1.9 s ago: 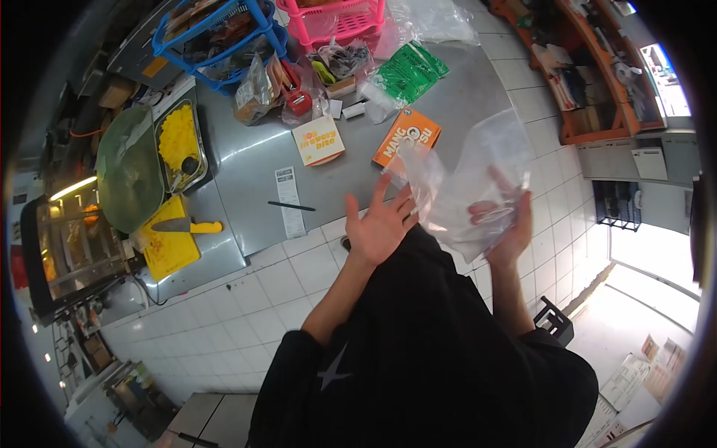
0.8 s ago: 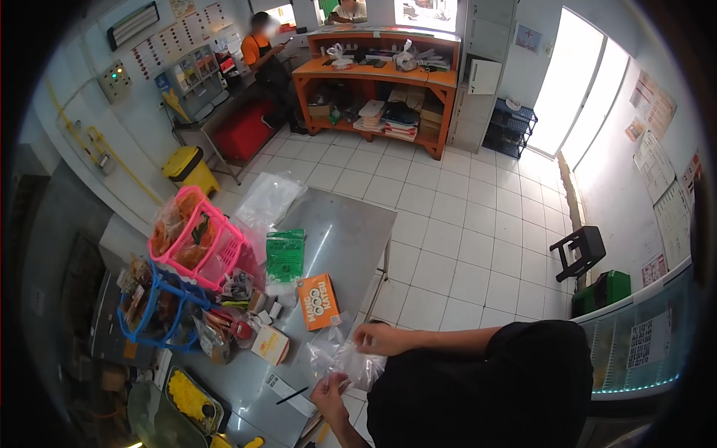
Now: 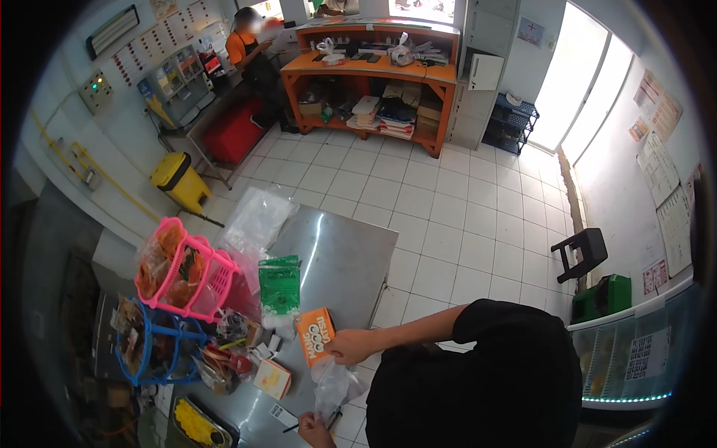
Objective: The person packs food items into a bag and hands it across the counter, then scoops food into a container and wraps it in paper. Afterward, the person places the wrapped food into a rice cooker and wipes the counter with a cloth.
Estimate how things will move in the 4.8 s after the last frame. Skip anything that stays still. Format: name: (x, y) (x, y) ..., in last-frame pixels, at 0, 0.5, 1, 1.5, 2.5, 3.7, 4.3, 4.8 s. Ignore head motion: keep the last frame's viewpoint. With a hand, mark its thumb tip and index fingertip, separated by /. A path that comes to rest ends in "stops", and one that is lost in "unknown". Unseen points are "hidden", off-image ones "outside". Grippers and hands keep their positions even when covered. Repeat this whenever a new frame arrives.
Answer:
clear plastic carrier bag: (335, 388) (328, 373) (322, 376) (331, 379) (339, 385) (348, 313) (326, 342) (336, 344)
orange food box: (316, 335) (316, 335) (316, 335) (316, 335) (313, 332) (328, 324) (326, 347) (328, 349)
left hand: (317, 413)/(312, 412) (320, 400)/(322, 408) (307, 430)/(306, 438) (321, 398)/(299, 396) (288, 406)/(278, 409) (307, 353)/(306, 351) (284, 377)/(289, 374) (307, 395)/(292, 387)
right hand: (340, 358)/(341, 353) (343, 366)/(342, 365) (349, 339)/(349, 338) (328, 360)/(323, 345) (333, 329)/(302, 340) (340, 335)/(310, 326) (330, 364)/(307, 360) (315, 367)/(305, 371)

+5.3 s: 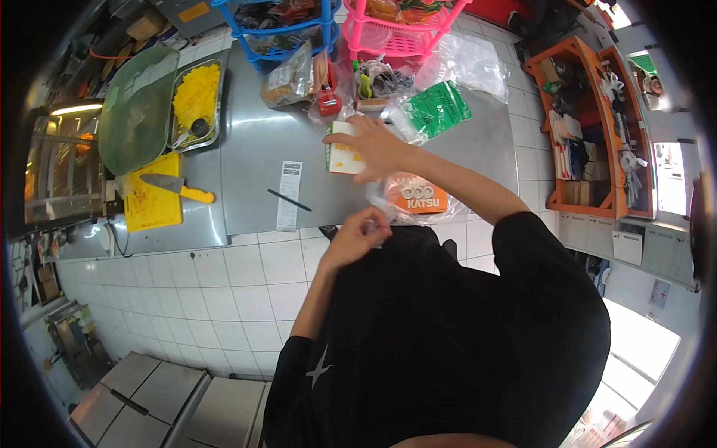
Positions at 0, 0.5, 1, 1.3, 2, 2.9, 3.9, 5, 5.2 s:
clear plastic carrier bag: (412, 199) (427, 185) (426, 182) (426, 182) (426, 182) (429, 190) (443, 191) stops
small white food box with yellow lettering: (346, 151) (417, 193) (420, 188) stops
white paper receipt: (289, 195) (289, 195) (289, 195) (292, 190) (503, 203) (430, 196) (413, 199) stops
black pen: (289, 199) (289, 199) (289, 199) (291, 170) (325, 134) stops
left hand: (385, 232)/(383, 230) (412, 179)/(405, 153) (285, 219)/(267, 221) (288, 217)/(269, 209) (444, 226)/(447, 177) (434, 206)/(422, 187) (458, 204)/(425, 175) (395, 115)/(396, 119) (415, 131)/(412, 129)
right hand: (359, 178)/(329, 142) (415, 213)/(404, 179) (368, 263)/(372, 259) (302, 190)/(293, 176) (555, 184)/(551, 170) (456, 201)/(449, 186) (466, 173)/(468, 170) (419, 123)/(419, 122) (423, 124)/(423, 123)

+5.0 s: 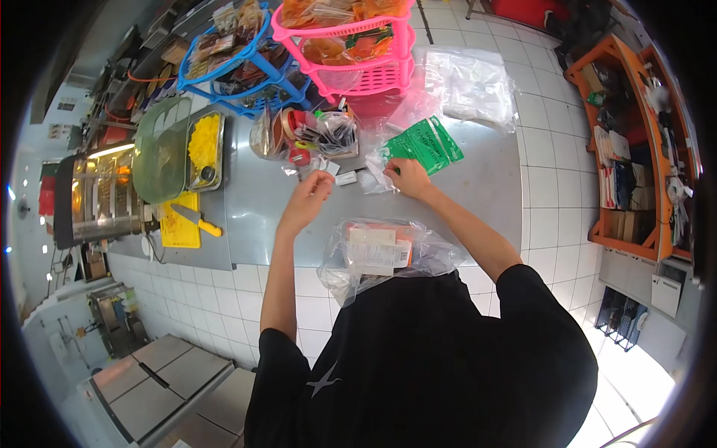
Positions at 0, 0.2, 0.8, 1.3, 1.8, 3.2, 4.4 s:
clear plastic carrier bag: (383, 253) (383, 253) (383, 253) (383, 253) (383, 253) (383, 253) (375, 241)
clear disposable plastic glove: hidden hidden (381, 164) (387, 162) (411, 200) (397, 251) hidden
left hand: (328, 182)/(334, 183) (371, 187)/(372, 183) (382, 168)/(378, 175) (372, 167)/(366, 162) (382, 196)/(389, 176) (414, 285)/(401, 232) (349, 224)/(356, 237)
right hand: (387, 172)/(389, 170) (393, 173)/(394, 171) (387, 171)/(388, 163) (398, 164)/(397, 163) (441, 203)/(437, 202) (363, 317)/(360, 307) (401, 189)/(392, 194)

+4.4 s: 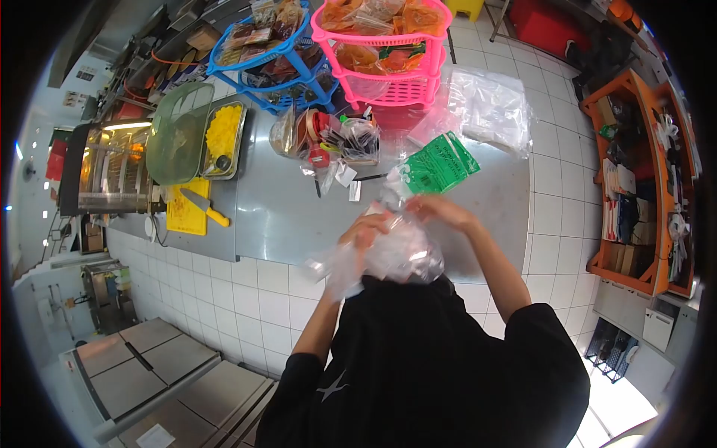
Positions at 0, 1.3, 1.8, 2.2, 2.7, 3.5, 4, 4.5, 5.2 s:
clear plastic carrier bag: (387, 249) (312, 249) (308, 242) (308, 248) (309, 244) (313, 233) (313, 235) (313, 236) (322, 229)
orange food box: (394, 251) (329, 241) (322, 232) (320, 233) (322, 231) (326, 239) (326, 240) (327, 242) hidden
small white food box with yellow lettering: (388, 249) (320, 244) (320, 236) (316, 236) (319, 235) (326, 239) (326, 240) (326, 242) hidden
left hand: (368, 228)/(372, 242) (309, 255)/(311, 244) (297, 252)/(303, 239) (297, 255)/(299, 244) (301, 251)/(299, 241) (303, 248)/(303, 243) (305, 246)/(303, 244) (307, 245)/(305, 243) (312, 248)/(302, 226)
right hand: (416, 201)/(406, 206) (389, 109)/(393, 113) (319, 235)/(322, 234) (315, 238)/(314, 232) (310, 246)/(309, 243) (315, 244)/(317, 242) (315, 244)/(318, 242) (314, 245)/(317, 243) (315, 264)/(313, 258)

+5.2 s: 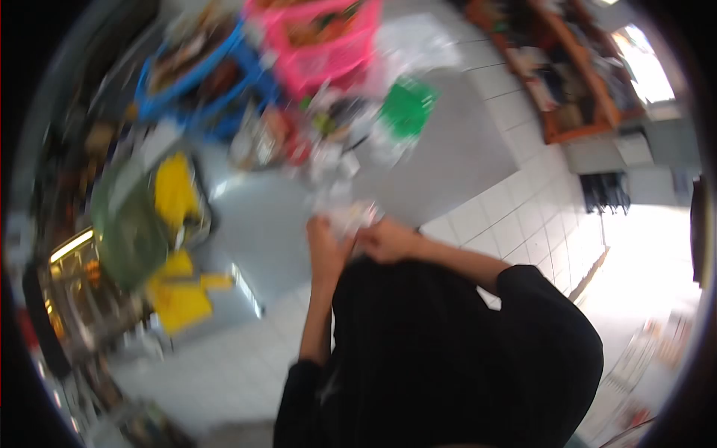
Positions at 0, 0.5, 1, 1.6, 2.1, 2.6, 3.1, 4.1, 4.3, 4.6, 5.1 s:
clear plastic carrier bag: (345, 213) (402, 200) (572, 175) (613, 132) (622, 61) (597, 9) outside outside stops
orange food box: hidden hidden (567, 174) (603, 103) (615, 68) (595, 15) outside outside stops
small white food box with yellow lettering: hidden hidden hidden hidden (620, 63) (598, 12) outside outside outside outside hidden
left hand: (353, 232)/(328, 217) (423, 207)/(417, 209) (592, 179)/(595, 179) (625, 128)/(627, 127) (535, 59)/(529, 58) (502, 25)/(498, 28) outside outside outside outside outside
right hand: (365, 246)/(358, 242) (443, 242)/(444, 241) (596, 191)/(596, 178) (622, 136)/(621, 134) (629, 61)/(626, 62) (606, 9)/(605, 11) outside (565, 29)/(562, 29) stops

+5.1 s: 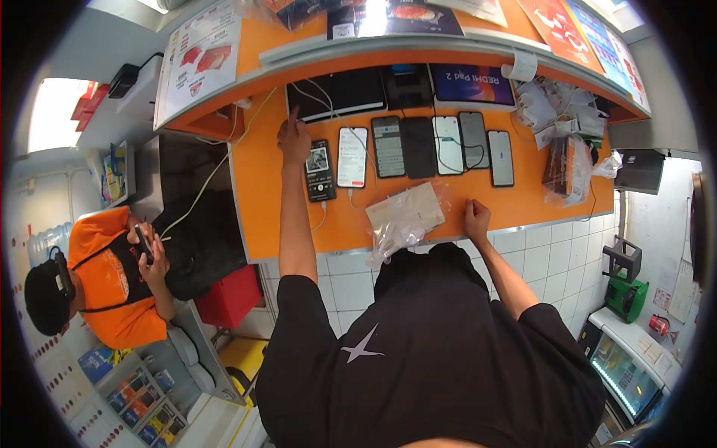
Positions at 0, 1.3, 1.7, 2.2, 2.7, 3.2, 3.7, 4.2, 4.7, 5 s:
left hand: (300, 122)/(296, 109) (560, 286)/(556, 284) (583, 351)/(581, 349) (566, 389)/(564, 386) outside outside outside outside outside outside
right hand: (467, 200)/(467, 214) (529, 399)/(527, 402) (524, 426)/(518, 430) outside outside outside outside outside outside outside

